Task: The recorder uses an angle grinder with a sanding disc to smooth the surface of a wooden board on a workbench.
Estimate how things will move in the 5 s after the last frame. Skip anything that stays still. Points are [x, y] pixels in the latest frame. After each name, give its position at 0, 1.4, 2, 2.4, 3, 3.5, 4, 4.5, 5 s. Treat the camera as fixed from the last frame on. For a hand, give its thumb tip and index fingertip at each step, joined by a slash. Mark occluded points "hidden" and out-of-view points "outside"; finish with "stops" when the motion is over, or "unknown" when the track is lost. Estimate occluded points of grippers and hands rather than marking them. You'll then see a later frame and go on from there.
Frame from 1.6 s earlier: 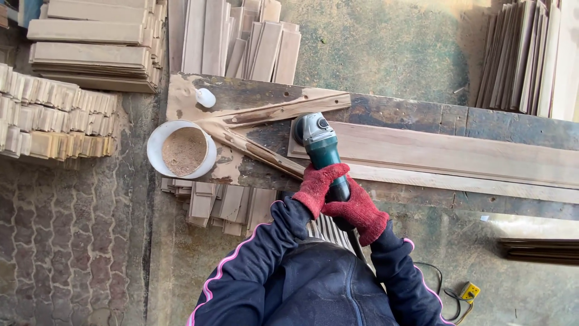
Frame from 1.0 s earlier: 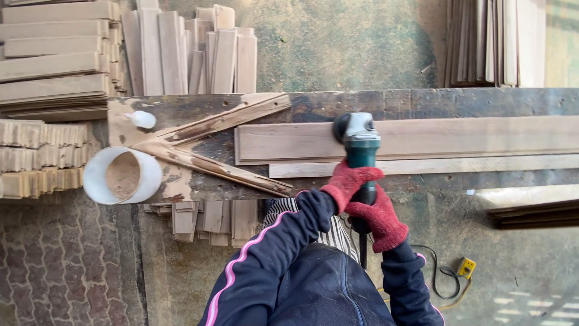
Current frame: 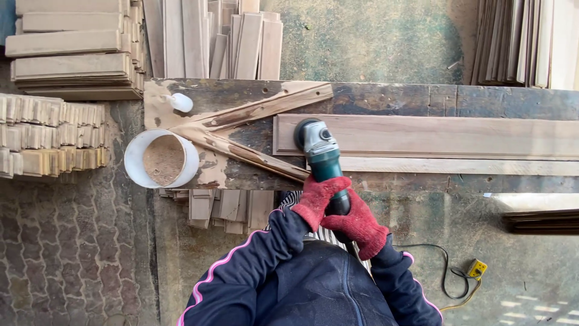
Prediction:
left hand: [351, 181]/[335, 172] [426, 200]/[407, 185] [351, 200]/[337, 188] [349, 192]/[329, 185] [418, 199]/[402, 184] [388, 194]/[371, 179] [345, 185]/[328, 180] [406, 195]/[389, 181] [353, 188]/[328, 185]
right hand: [315, 224]/[329, 201] [382, 227]/[395, 214] [312, 241]/[325, 211] [313, 238]/[326, 210] [379, 231]/[393, 220] [355, 236]/[368, 216] [317, 235]/[328, 205] [369, 232]/[383, 219] [325, 235]/[337, 206]

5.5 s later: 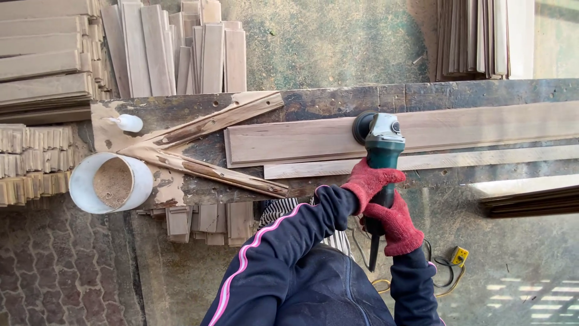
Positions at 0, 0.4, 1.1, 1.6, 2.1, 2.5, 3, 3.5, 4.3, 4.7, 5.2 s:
left hand: [407, 179]/[386, 165] [350, 166]/[334, 156] [303, 170]/[290, 167] [412, 167]/[395, 155] [369, 169]/[354, 157] [328, 179]/[314, 175] [396, 180]/[381, 166] [382, 182]/[367, 169] [315, 193]/[311, 186] [301, 193]/[295, 186] [362, 201]/[355, 193]
right hand: [361, 209]/[374, 200] [320, 205]/[333, 192] [275, 224]/[287, 198] [370, 200]/[382, 191] [338, 206]/[349, 192] [297, 228]/[308, 203] [364, 215]/[375, 204] [350, 214]/[362, 204] [302, 234]/[307, 212] [290, 236]/[292, 210] [341, 234]/[345, 221]

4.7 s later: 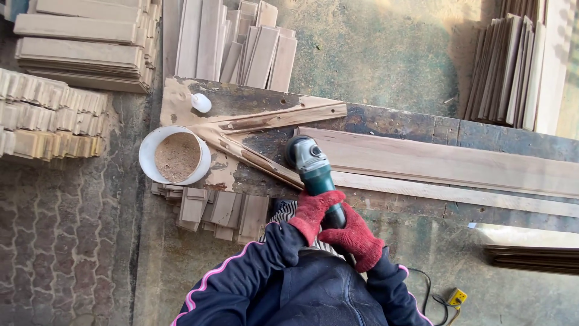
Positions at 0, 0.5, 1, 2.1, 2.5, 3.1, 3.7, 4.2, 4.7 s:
left hand: [338, 197]/[329, 190] [397, 214]/[389, 206] [353, 180]/[339, 173] [395, 205]/[386, 194] [339, 193]/[322, 188] [404, 192]/[391, 180] [434, 194]/[416, 179] [339, 166]/[322, 167] [399, 178]/[381, 171]
right hand: [324, 237]/[325, 213] [369, 244]/[372, 231] [325, 219]/[337, 204] [365, 234]/[370, 221] [304, 230]/[318, 206] [376, 218]/[387, 206] [397, 221]/[407, 213] [325, 210]/[332, 176] [388, 214]/[393, 190]

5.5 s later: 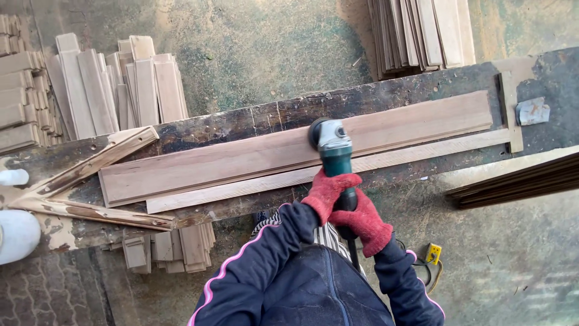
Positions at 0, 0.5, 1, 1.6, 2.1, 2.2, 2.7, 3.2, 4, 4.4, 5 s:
left hand: [362, 179]/[346, 169] [341, 185]/[329, 175] [325, 183]/[311, 178] [333, 181]/[321, 173] [353, 186]/[339, 174] [351, 187]/[337, 176] [352, 186]/[339, 176] [348, 190]/[334, 179] [297, 183]/[283, 184] [357, 168]/[343, 162] [313, 178]/[311, 176]
right hand: [327, 216]/[339, 200] [307, 221]/[320, 203] [289, 225]/[304, 204] [298, 219]/[311, 200] [317, 218]/[331, 206] [315, 218]/[328, 207] [314, 219]/[328, 207] [312, 228]/[324, 212] [275, 234]/[284, 205] [323, 205]/[336, 194] [294, 233]/[305, 210]

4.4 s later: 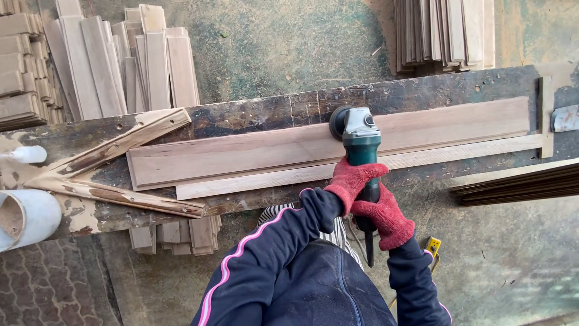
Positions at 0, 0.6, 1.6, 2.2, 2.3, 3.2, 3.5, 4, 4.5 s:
left hand: [387, 169]/[369, 159] [339, 175]/[335, 173] [320, 168]/[312, 165] [286, 174]/[284, 173] [270, 172]/[267, 170] [287, 174]/[286, 173] [265, 173]/[266, 173] [385, 156]/[374, 148] [336, 164]/[327, 162]
right hand: [349, 204]/[361, 193] [316, 230]/[326, 207] [302, 230]/[311, 202] [277, 233]/[289, 206] [269, 233]/[279, 205] [274, 234]/[287, 208] [265, 235]/[278, 208] [349, 192]/[362, 185] [310, 215]/[321, 194]

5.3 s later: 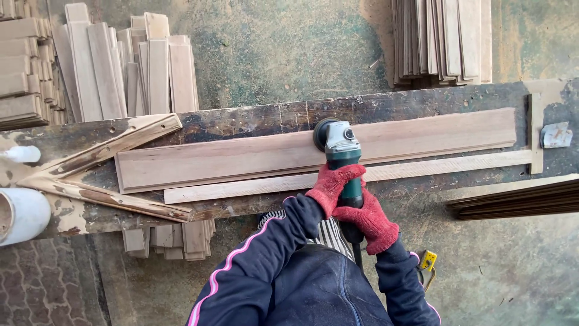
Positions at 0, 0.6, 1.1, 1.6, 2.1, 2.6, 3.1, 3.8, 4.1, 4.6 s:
left hand: [366, 169]/[355, 163] [350, 159]/[339, 152] [279, 169]/[273, 170] [390, 173]/[376, 165] [348, 184]/[337, 176] [320, 179]/[311, 175] [334, 176]/[323, 171] [333, 176]/[321, 168] [353, 174]/[342, 167] [251, 171]/[249, 170]
right hand: [331, 212]/[345, 197] [319, 207]/[331, 191] [265, 228]/[273, 203] [350, 214]/[362, 205] [317, 231]/[327, 214] [295, 235]/[305, 211] [307, 228]/[318, 208] [305, 228]/[316, 207] [322, 223]/[334, 209] [244, 231]/[254, 200]

